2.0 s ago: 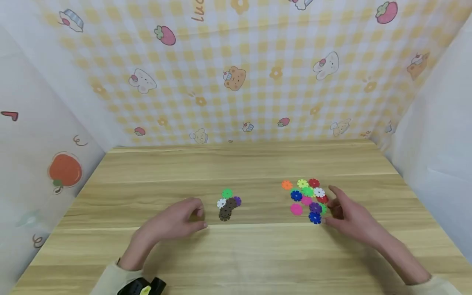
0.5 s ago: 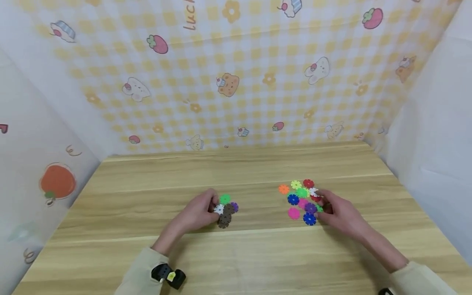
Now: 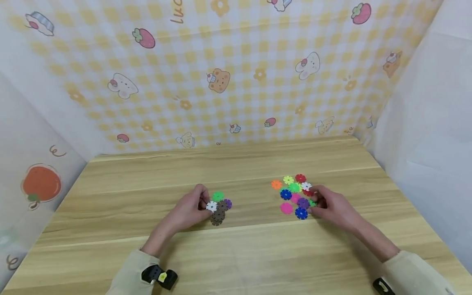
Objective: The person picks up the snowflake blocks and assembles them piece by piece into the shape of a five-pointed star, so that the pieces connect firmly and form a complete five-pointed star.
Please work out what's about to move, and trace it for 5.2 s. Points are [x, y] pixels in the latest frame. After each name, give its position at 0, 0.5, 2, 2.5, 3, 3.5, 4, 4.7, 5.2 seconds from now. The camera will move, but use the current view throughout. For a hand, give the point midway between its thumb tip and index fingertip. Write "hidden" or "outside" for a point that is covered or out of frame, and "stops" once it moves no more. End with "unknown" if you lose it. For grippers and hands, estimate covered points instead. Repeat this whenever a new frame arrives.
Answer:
white snowflake block: [212, 206] [210, 207] [211, 206] [212, 202] [233, 216] [240, 222] [243, 220] [245, 225] [245, 224]
green snowflake block: [312, 203] [313, 206] [317, 210] [305, 209] [256, 214] [251, 216] [252, 217] [252, 222] [253, 223]
left hand: [206, 209] [203, 209] [208, 209] [207, 207] [228, 223] [235, 229] [240, 227] [245, 231] [243, 231]
right hand: [307, 202] [308, 201] [316, 208] [305, 209] [259, 214] [254, 218] [255, 217] [255, 221] [254, 223]

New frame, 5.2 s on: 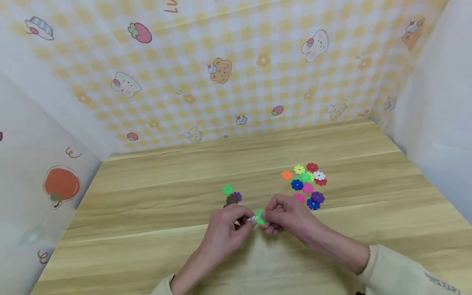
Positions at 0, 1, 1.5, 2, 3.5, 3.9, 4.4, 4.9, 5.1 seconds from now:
white snowflake block: [253, 219] [241, 214] [242, 213] [247, 214] [256, 217] [256, 218] [259, 218] [253, 222] [253, 221]
green snowflake block: [260, 217] [252, 213] [253, 213] [257, 214] [267, 223] [266, 227] [266, 229] [260, 233] [259, 232]
purple snowflake block: [318, 197] [318, 197] [318, 200] [308, 203] [269, 217] [267, 219] [264, 222] [259, 226] [259, 225]
left hand: [251, 225] [242, 219] [243, 219] [247, 220] [257, 221] [259, 222] [259, 225] [253, 227] [253, 227]
right hand: [262, 217] [317, 203] [315, 202] [302, 204] [269, 218] [270, 223] [268, 231] [263, 233] [261, 231]

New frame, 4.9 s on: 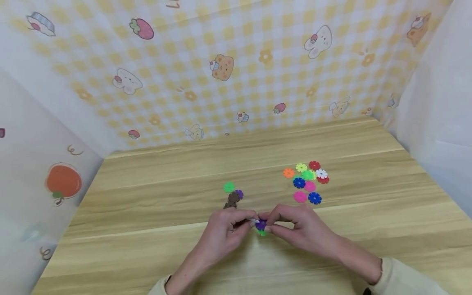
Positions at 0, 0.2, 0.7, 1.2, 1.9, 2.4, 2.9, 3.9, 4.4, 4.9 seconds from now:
white snowflake block: [255, 220] [254, 219] [255, 214] [249, 192] [253, 169] stops
green snowflake block: [262, 231] [261, 230] [264, 223] [258, 195] [261, 171] stops
purple snowflake block: [261, 225] [260, 223] [266, 214] [256, 189] [259, 164] stops
green snowflake block: [229, 188] [229, 188] [229, 188] [229, 188] [229, 188] [229, 188] [229, 188] [218, 189] [227, 193] [243, 211]
blue snowflake block: [315, 198] [315, 198] [315, 198] [315, 198] [315, 198] [315, 198] [317, 199] [286, 205] [273, 209] [258, 212]
left hand: [255, 225] [254, 225] [256, 219] [248, 194] [252, 169] [250, 164] [232, 171] [217, 194] [229, 198] [248, 218]
right hand: [264, 231] [263, 229] [269, 216] [318, 205] [314, 199] [312, 198] [314, 198] [289, 203] [276, 207] [263, 210]

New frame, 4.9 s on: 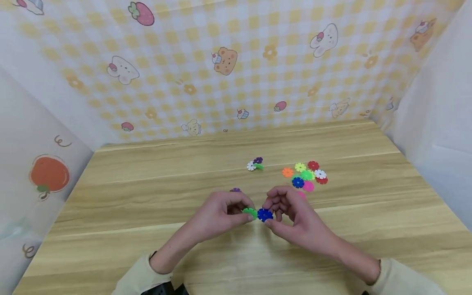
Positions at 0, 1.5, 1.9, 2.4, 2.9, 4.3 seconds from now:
green snowflake block: [250, 213] [253, 214] [241, 210] stops
blue snowflake block: [265, 215] [261, 216] [251, 213] stops
pink snowflake block: [302, 195] [302, 195] [302, 195] [302, 195] [298, 197] [268, 209]
left hand: [250, 218] [254, 220] [241, 216] stops
right hand: [265, 211] [261, 223] [304, 207] [302, 197] [297, 198] [263, 210]

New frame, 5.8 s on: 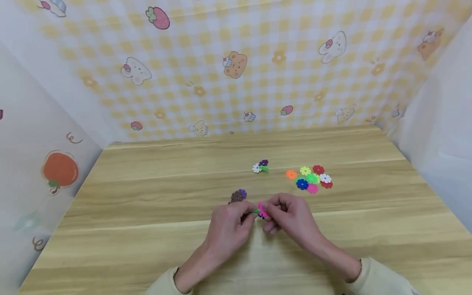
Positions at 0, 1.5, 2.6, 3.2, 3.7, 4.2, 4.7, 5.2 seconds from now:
green snowflake block: [255, 211] [262, 226] [254, 198] [252, 190] [253, 185] stops
blue snowflake block: [261, 216] [269, 233] [263, 205] [260, 192] [261, 185] [259, 179] stops
pink snowflake block: [263, 211] [270, 225] [263, 197] [259, 184] [260, 179] [256, 174] stops
white snowflake block: [325, 179] [325, 179] [325, 179] [325, 179] [326, 178] [328, 177] [321, 187] [279, 218]
left hand: [253, 216] [257, 226] [252, 201] [248, 187] [250, 180] [236, 193] [231, 215] [236, 213]
right hand: [261, 209] [265, 220] [307, 206] [329, 177] [328, 172] [328, 173] [323, 183] [277, 213]

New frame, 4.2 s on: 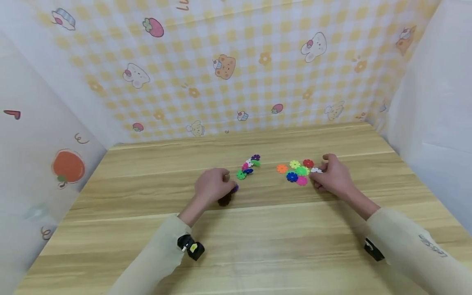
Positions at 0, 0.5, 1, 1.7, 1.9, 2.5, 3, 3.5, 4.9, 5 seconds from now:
brown snowflake block: [224, 199] [225, 198] [229, 199] [243, 205] [243, 206] [243, 202] [241, 198] [241, 199] [237, 197] [237, 197]
white snowflake block: [316, 170] [309, 179] [266, 207] [254, 214] [253, 215] [249, 212] [247, 206] [246, 206] [242, 203] [243, 204]
left hand: [227, 186] [222, 206] [227, 204] [242, 210] [243, 211] [241, 203] [241, 203] [241, 202] [237, 200] [236, 199]
right hand: [316, 165] [309, 175] [264, 201] [251, 211] [250, 211] [249, 209] [250, 207] [248, 206] [314, 172] [313, 173]

